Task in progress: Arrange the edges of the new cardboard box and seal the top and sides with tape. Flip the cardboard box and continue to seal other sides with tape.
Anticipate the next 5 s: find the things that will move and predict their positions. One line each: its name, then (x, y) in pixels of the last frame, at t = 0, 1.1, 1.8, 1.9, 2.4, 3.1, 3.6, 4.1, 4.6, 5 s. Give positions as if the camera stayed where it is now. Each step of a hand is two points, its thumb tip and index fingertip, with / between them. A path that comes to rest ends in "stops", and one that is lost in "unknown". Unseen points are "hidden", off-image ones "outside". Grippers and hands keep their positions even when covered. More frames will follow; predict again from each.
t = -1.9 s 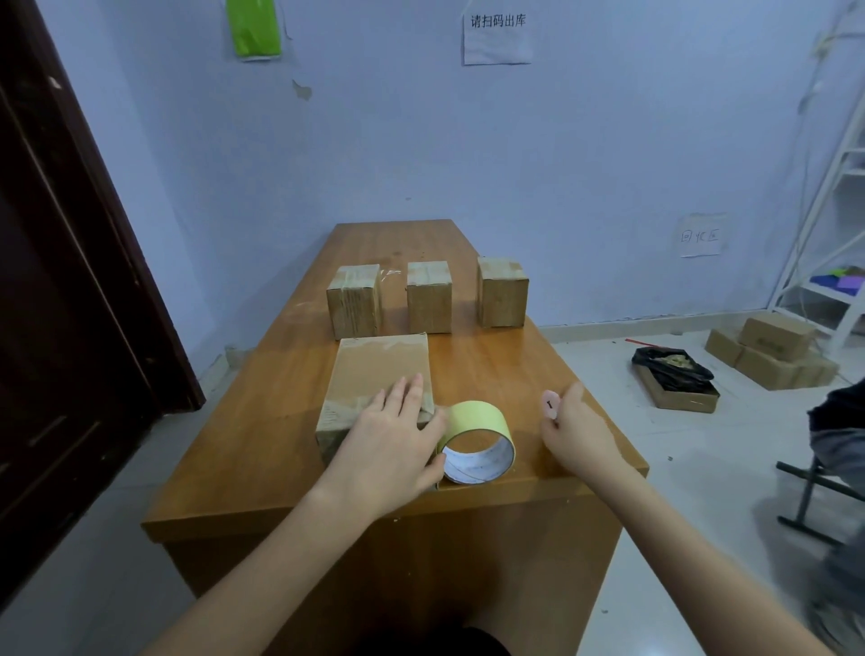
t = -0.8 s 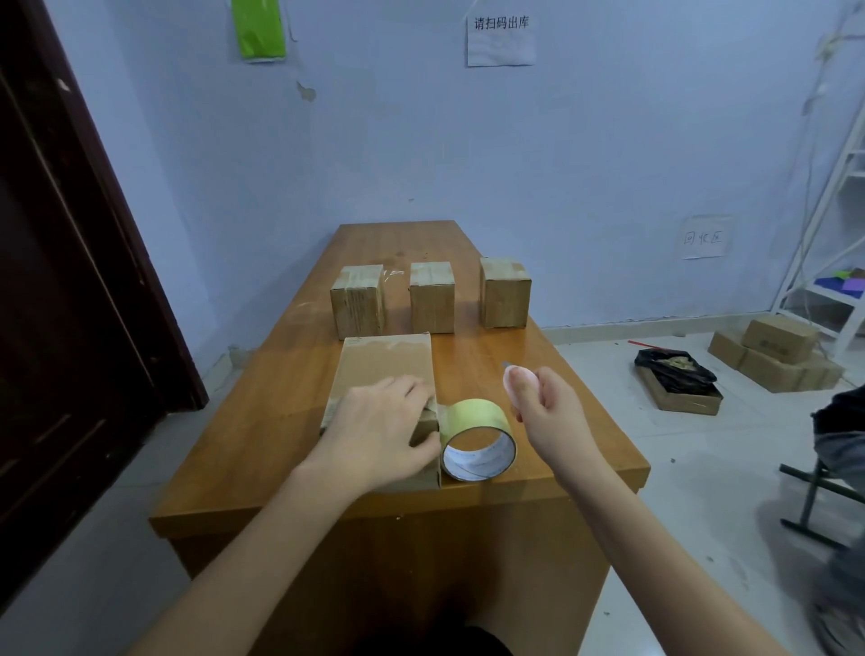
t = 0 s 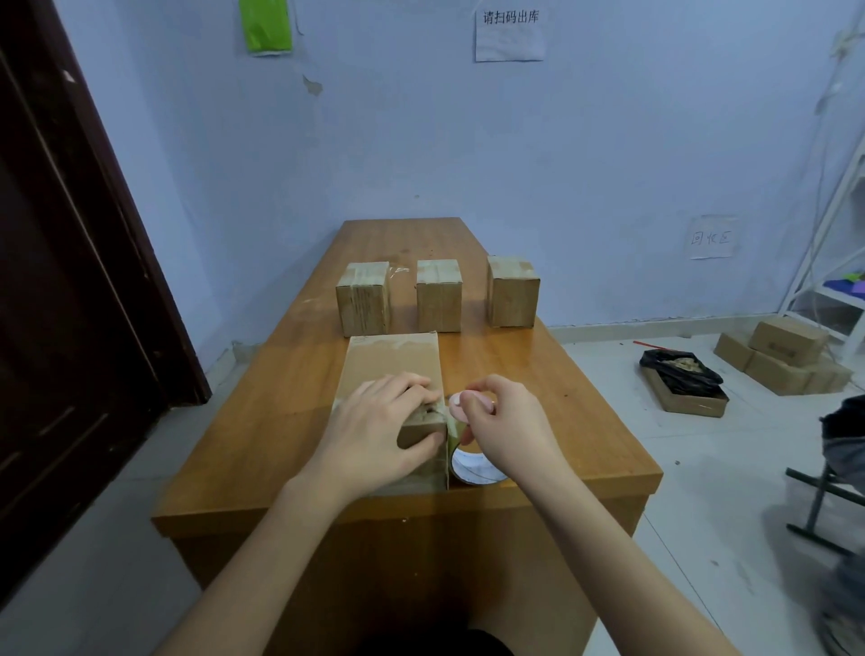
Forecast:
yellow tape roll: (480, 448) (480, 448) (480, 448) (480, 448) (480, 448) (486, 442) (529, 428) (538, 431) (511, 449) (511, 449)
small pink oval cutter: (466, 404) (470, 447) (551, 396) (561, 402) (561, 426) (564, 431) stops
left hand: (441, 434)/(439, 396) (443, 430)/(440, 389) (440, 432)/(437, 390) (441, 431)/(438, 390) (443, 429)/(439, 388) (442, 426)/(436, 389) (444, 420)/(436, 383) (451, 419)/(447, 377) (346, 377)/(338, 352) (374, 414)/(334, 369)
right hand: (469, 389)/(458, 386) (474, 430)/(463, 432) (554, 382)/(554, 392) (565, 394)/(562, 396) (572, 413)/(576, 427) (449, 403)/(452, 422) (483, 378)/(472, 389) (487, 427)/(474, 393) (428, 401)/(442, 366) (431, 405)/(435, 375)

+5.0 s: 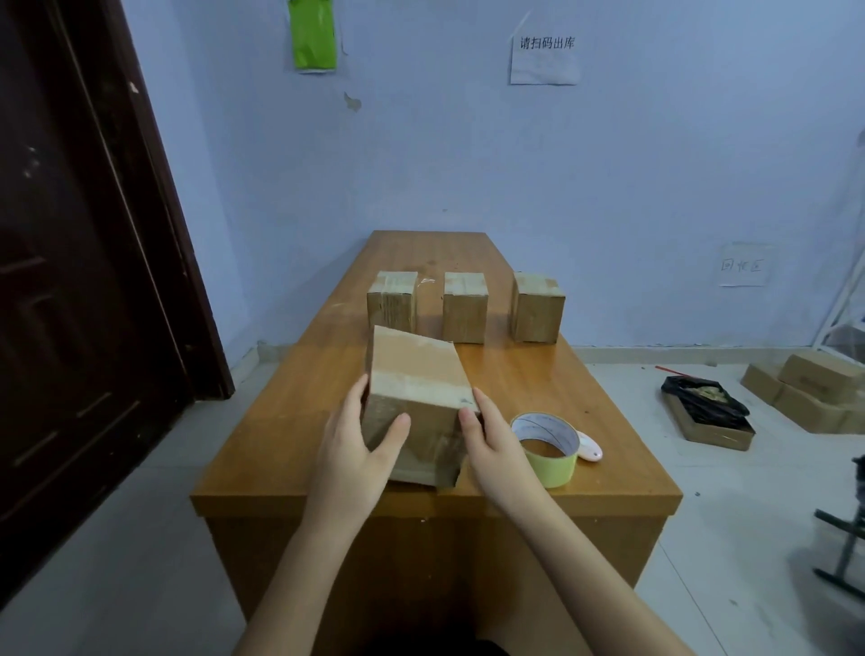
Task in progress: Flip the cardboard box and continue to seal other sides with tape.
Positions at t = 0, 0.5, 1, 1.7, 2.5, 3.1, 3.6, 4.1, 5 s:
large cardboard box: (419, 406) (422, 404) (438, 408) (418, 421) (416, 422) (448, 425) (447, 421) stops
left hand: (405, 413)/(368, 369) (446, 419)/(443, 351) (439, 400)/(411, 369) (455, 460)/(449, 385) (366, 431)/(390, 385) (421, 367)/(440, 365) (385, 411)/(400, 389) (395, 439)/(405, 404) (399, 436)/(410, 401)
right hand: (457, 409)/(461, 382) (462, 395)/(464, 366) (477, 392)/(477, 375) (507, 376)/(491, 382) (423, 358)/(436, 370) (477, 399)/(494, 406) (421, 436)/(407, 398) (425, 436)/(403, 418) (525, 449)/(546, 404)

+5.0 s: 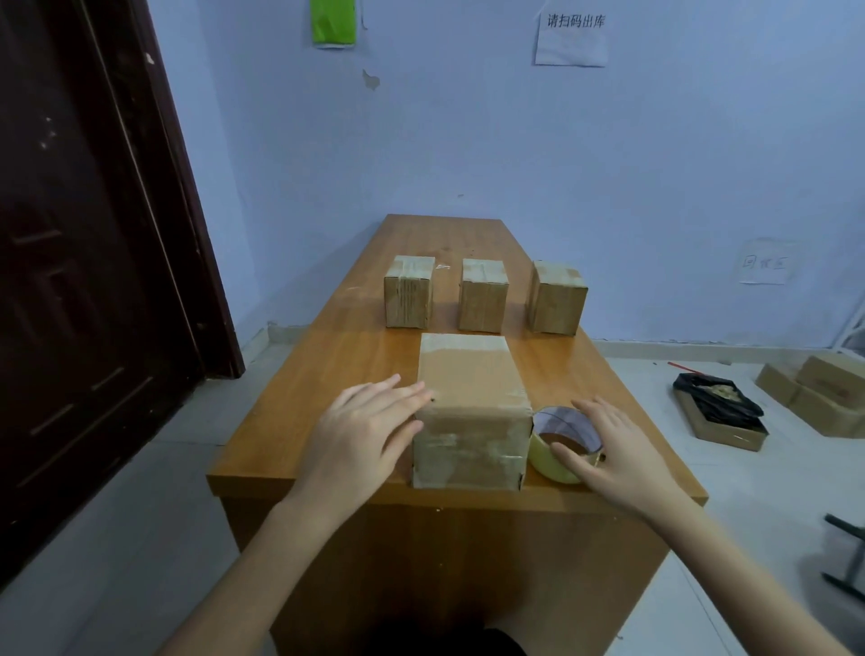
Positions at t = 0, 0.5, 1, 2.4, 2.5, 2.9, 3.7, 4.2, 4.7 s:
yellow tape roll: (565, 444) (618, 431) (651, 432) (465, 351) (461, 348) (455, 354) (460, 359) (461, 358) (507, 361)
left hand: (420, 426)/(432, 390) (488, 402)/(481, 341) (567, 402)/(580, 383) (384, 332)/(382, 347) (384, 332)/(385, 348) (396, 348)/(397, 374) (408, 370)/(409, 397) (464, 411)/(436, 365) (463, 415)/(440, 365)
right hand: (548, 443)/(569, 398) (587, 456)/(620, 387) (610, 472)/(635, 369) (487, 343)/(498, 313) (488, 341)/(495, 311) (479, 334)/(463, 310) (489, 354)/(465, 317) (485, 352)/(477, 307) (523, 359)/(521, 353)

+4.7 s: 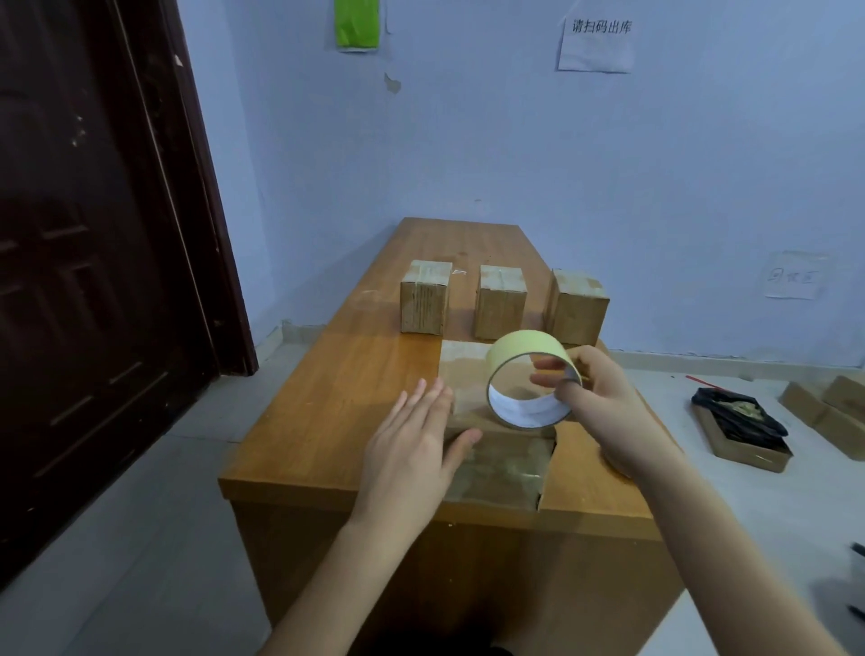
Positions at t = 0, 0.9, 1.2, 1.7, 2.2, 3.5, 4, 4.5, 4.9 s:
large cardboard box: (493, 426) (489, 423) (493, 421) (493, 421) (495, 419) (485, 413) (478, 411) (482, 413) (475, 402)
yellow tape roll: (531, 379) (535, 379) (562, 381) (579, 387) (595, 407) (578, 429) (571, 428) (567, 426) (563, 411)
left hand: (480, 430)/(458, 376) (493, 433)/(478, 373) (494, 433)/(479, 370) (500, 436)/(482, 376) (490, 442)/(477, 389) (493, 466)/(516, 417) (548, 452)/(544, 382) (488, 427)/(470, 355) (520, 430)/(517, 357)
right hand: (544, 374)/(542, 368) (529, 393)/(542, 387) (561, 391)/(566, 378) (570, 397)/(578, 390) (574, 427)/(576, 420) (549, 441)/(550, 440) (546, 440)/(547, 441) (544, 438)/(546, 438) (546, 418)/(559, 420)

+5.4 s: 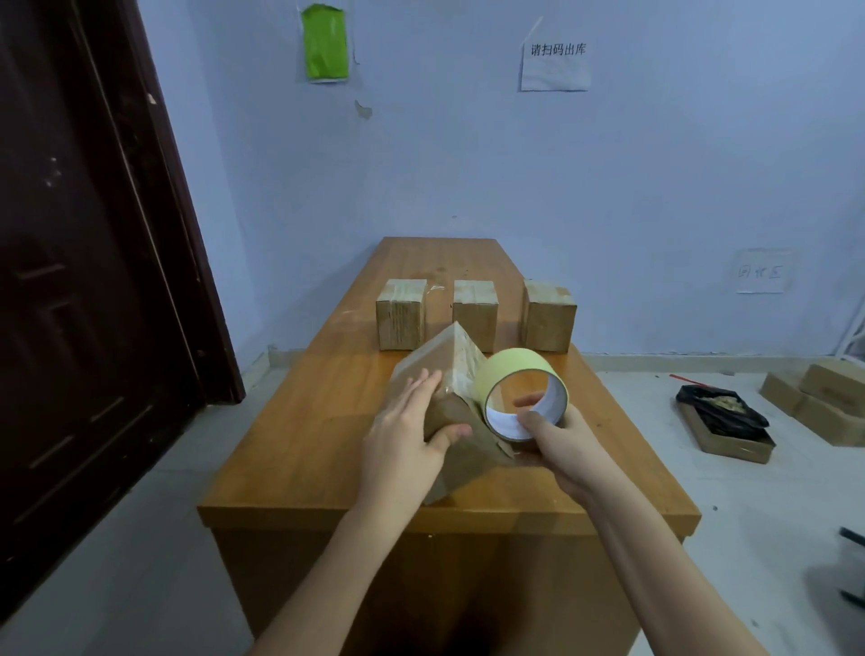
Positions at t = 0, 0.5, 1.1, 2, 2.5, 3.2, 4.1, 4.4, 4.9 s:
large cardboard box: (449, 410) (432, 422) (408, 424) (408, 418) (407, 419) (408, 420) (408, 402) (420, 405) (411, 420)
yellow tape roll: (520, 395) (451, 367) (444, 369) (488, 383) (497, 406) (493, 410) (495, 388) (503, 402) (442, 378)
left hand: (468, 420)/(441, 358) (429, 414)/(403, 358) (412, 426)/(377, 371) (416, 437)/(380, 373) (417, 428)/(381, 371) (425, 428)/(398, 362) (450, 427)/(437, 372) (446, 424)/(432, 373) (404, 414)/(384, 358)
right hand: (512, 410)/(513, 405) (453, 383)/(465, 374) (445, 386)/(445, 381) (476, 397)/(484, 390) (487, 425)/(493, 417) (483, 425)/(491, 423) (462, 398)/(462, 404) (486, 420)/(489, 416) (455, 389)/(455, 381)

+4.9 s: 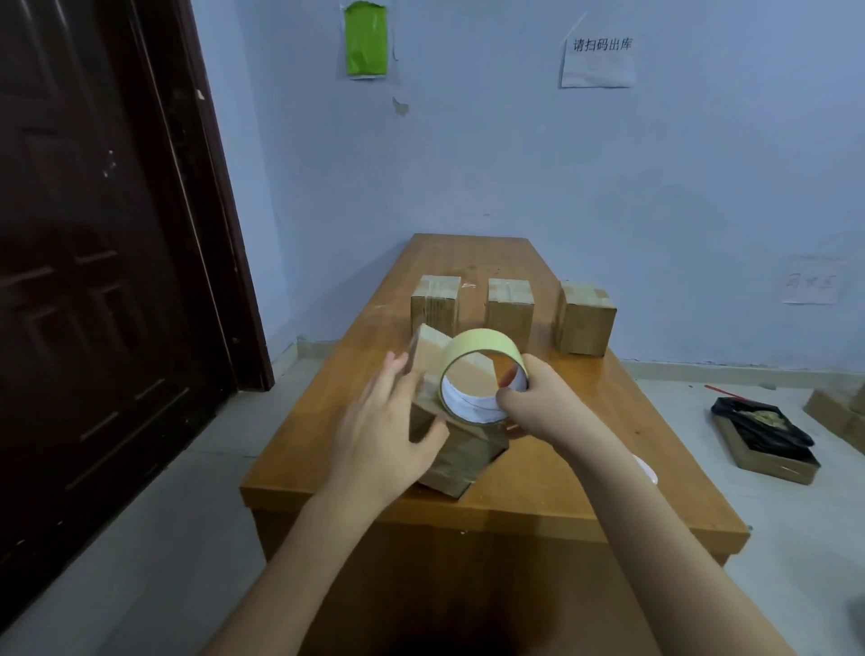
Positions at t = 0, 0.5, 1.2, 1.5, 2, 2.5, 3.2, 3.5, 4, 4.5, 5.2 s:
large cardboard box: (453, 417) (417, 423) (420, 418) (420, 417) (420, 416) (422, 415) (421, 416) (421, 415) (417, 413) (442, 392) (479, 414)
yellow tape roll: (482, 376) (418, 377) (481, 382) (475, 381) (510, 396) (515, 418) (513, 426) (513, 426) (513, 427) (535, 379) (513, 364)
left hand: (446, 410)/(427, 354) (419, 437)/(390, 388) (408, 461)/(383, 403) (412, 458)/(387, 396) (412, 455)/(389, 392) (409, 449)/(393, 393) (432, 433)/(422, 368) (415, 453)/(401, 400) (464, 463)/(462, 405) (487, 416)/(474, 363) (477, 410)/(448, 355)
right hand: (495, 387)/(495, 380) (428, 389)/(440, 373) (487, 390)/(481, 380) (462, 399)/(470, 395) (483, 411)/(487, 408) (495, 433)/(492, 434) (485, 436)/(485, 446) (485, 435)/(484, 445) (488, 434)/(486, 442) (506, 391)/(494, 396) (517, 374)/(516, 369)

